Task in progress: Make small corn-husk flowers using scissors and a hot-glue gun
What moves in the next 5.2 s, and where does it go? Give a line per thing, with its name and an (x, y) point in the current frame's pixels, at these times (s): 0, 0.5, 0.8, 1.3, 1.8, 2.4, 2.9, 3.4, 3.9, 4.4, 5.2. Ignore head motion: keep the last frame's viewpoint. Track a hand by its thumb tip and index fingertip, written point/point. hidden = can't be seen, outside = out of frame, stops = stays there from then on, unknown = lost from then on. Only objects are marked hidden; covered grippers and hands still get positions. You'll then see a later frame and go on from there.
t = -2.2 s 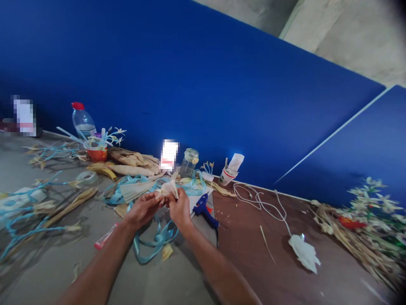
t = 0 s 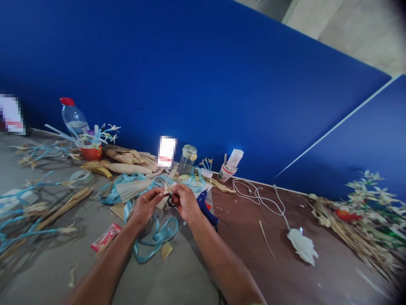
small corn-husk flower: (167, 190) (163, 190) (160, 187) (156, 183) (154, 182) (157, 186) (163, 191) (168, 193) (161, 188) (149, 178) (150, 179)
black-handled scissors: (171, 198) (171, 197) (172, 197) (173, 189) (164, 199) (160, 200) (185, 182) (182, 184) (181, 184) (178, 190) (176, 195)
left hand: (167, 194)/(166, 193) (160, 193)/(161, 191) (157, 191)/(156, 190) (152, 190)/(151, 189) (150, 190)/(148, 188) (154, 191)/(155, 191) (161, 192)/(160, 192) (165, 197)/(162, 196) (159, 191)/(158, 189) (149, 184)/(148, 184) (149, 185)/(148, 184)
right hand: (173, 188)/(176, 190) (173, 200)/(173, 196) (180, 195)/(179, 193) (183, 190)/(178, 186) (165, 199)/(163, 197) (158, 209)/(155, 200) (179, 186)/(181, 177) (174, 188)/(178, 179) (175, 185)/(180, 176) (173, 193)/(172, 190) (170, 204)/(169, 200)

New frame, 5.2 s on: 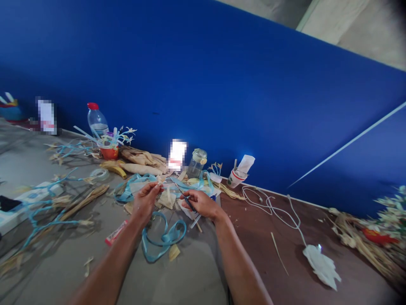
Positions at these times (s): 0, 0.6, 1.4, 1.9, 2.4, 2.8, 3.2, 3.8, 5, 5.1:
small corn-husk flower: (162, 180) (162, 181) (164, 182) (165, 185) (170, 188) (176, 192) (170, 188) (168, 186) (170, 190) (170, 190)
black-handled scissors: (186, 197) (187, 199) (188, 201) (190, 201) (190, 189) (190, 189) (197, 192) (198, 206) stops
left hand: (161, 185)/(160, 185) (161, 186)/(161, 185) (165, 187)/(164, 186) (167, 188)/(165, 188) (168, 189)/(168, 189) (172, 193)/(171, 192) stops
right hand: (180, 205)/(179, 202) (183, 207)/(181, 203) (187, 209)/(182, 207) (191, 210)/(186, 208) (180, 193)/(186, 184) (182, 192)/(188, 184) (188, 194)/(187, 190) (203, 216)/(194, 212) stops

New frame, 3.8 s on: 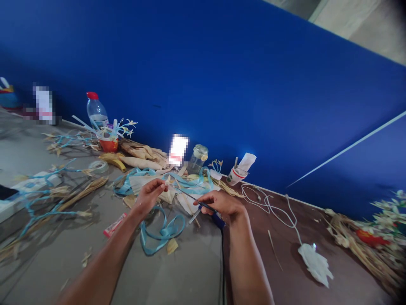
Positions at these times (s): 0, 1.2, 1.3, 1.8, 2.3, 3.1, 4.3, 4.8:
small corn-husk flower: (168, 180) (170, 184) (170, 184) (173, 187) (173, 188) (167, 180) (167, 181) (161, 176)
black-handled scissors: (198, 202) (196, 204) (196, 204) (196, 205) (196, 206) (203, 199) (185, 194) (181, 195)
left hand: (167, 185)/(167, 187) (169, 187)/(168, 187) (169, 187)/(168, 188) (172, 189)/(171, 191) (172, 189)/(171, 190) (166, 184)/(166, 185) (165, 183)/(165, 183) (160, 180)/(158, 179)
right hand: (202, 212)/(193, 207) (200, 213)/(192, 209) (200, 214)/(192, 209) (200, 217)/(193, 211) (201, 218)/(193, 211) (203, 210)/(197, 203) (176, 196)/(177, 194) (174, 197)/(175, 193)

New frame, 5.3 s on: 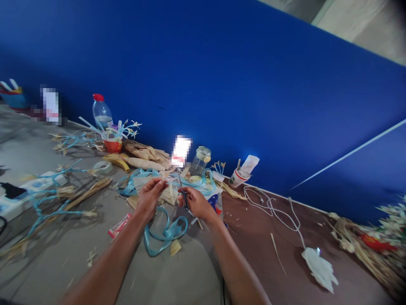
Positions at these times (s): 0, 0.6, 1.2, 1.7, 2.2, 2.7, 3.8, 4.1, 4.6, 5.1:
small corn-husk flower: (166, 177) (176, 188) (182, 191) (179, 188) (169, 178) (172, 177) (173, 178) stops
black-handled scissors: (184, 195) (195, 184) (198, 185) (200, 184) (189, 192) (179, 195) (178, 195) (178, 195) (179, 195) (178, 202)
left hand: (164, 181)/(163, 181) (176, 188)/(175, 189) (181, 195)/(178, 196) (177, 192)/(176, 191) (167, 182)/(165, 182) (169, 183)/(165, 183) stops
right hand: (176, 198)/(178, 193) (189, 186)/(194, 178) (193, 187)/(196, 180) (195, 184)/(196, 180) (183, 194)/(183, 188) (174, 197)/(173, 192) (172, 199)/(171, 192) (173, 200)/(172, 193) (176, 196)/(174, 191) (181, 208)/(182, 200)

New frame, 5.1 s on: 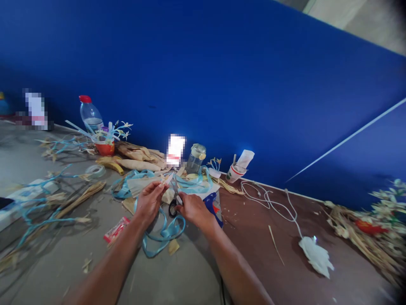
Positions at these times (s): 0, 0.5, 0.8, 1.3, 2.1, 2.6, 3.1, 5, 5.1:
small corn-husk flower: (168, 180) (170, 181) (173, 183) (177, 187) (178, 188) (178, 189) (176, 190) (171, 184) (170, 183)
left hand: (165, 184)/(161, 184) (166, 185)/(164, 184) (168, 186)/(167, 186) (173, 191)/(172, 190) (174, 194)/(174, 186) (175, 196)/(174, 194) (174, 193)/(174, 190) (167, 187)/(165, 185) unknown
right hand: (178, 207)/(178, 199) (177, 205)/(177, 197) (178, 186)/(176, 185) (179, 187)/(180, 191) (180, 190)/(183, 193) (179, 193)/(182, 194) (178, 192)/(181, 194) (195, 193)/(196, 192) (200, 198)/(201, 196)

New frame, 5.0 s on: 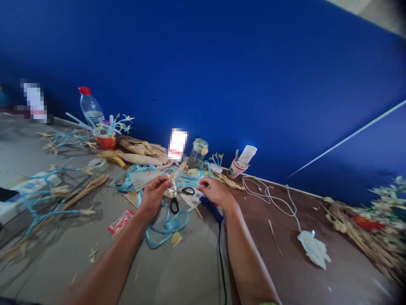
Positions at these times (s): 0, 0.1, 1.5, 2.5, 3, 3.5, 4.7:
small corn-husk flower: (173, 178) (172, 177) (164, 171) stops
blue hot-glue gun: (212, 208) (212, 208) (193, 193) (183, 191) (181, 193) (178, 198) (178, 199)
right hand: (198, 187)/(198, 187) (202, 192)/(203, 190) (195, 201)/(187, 196) (183, 203)/(178, 202) (180, 207)/(180, 204) (176, 213)/(178, 204) (174, 213)/(178, 207)

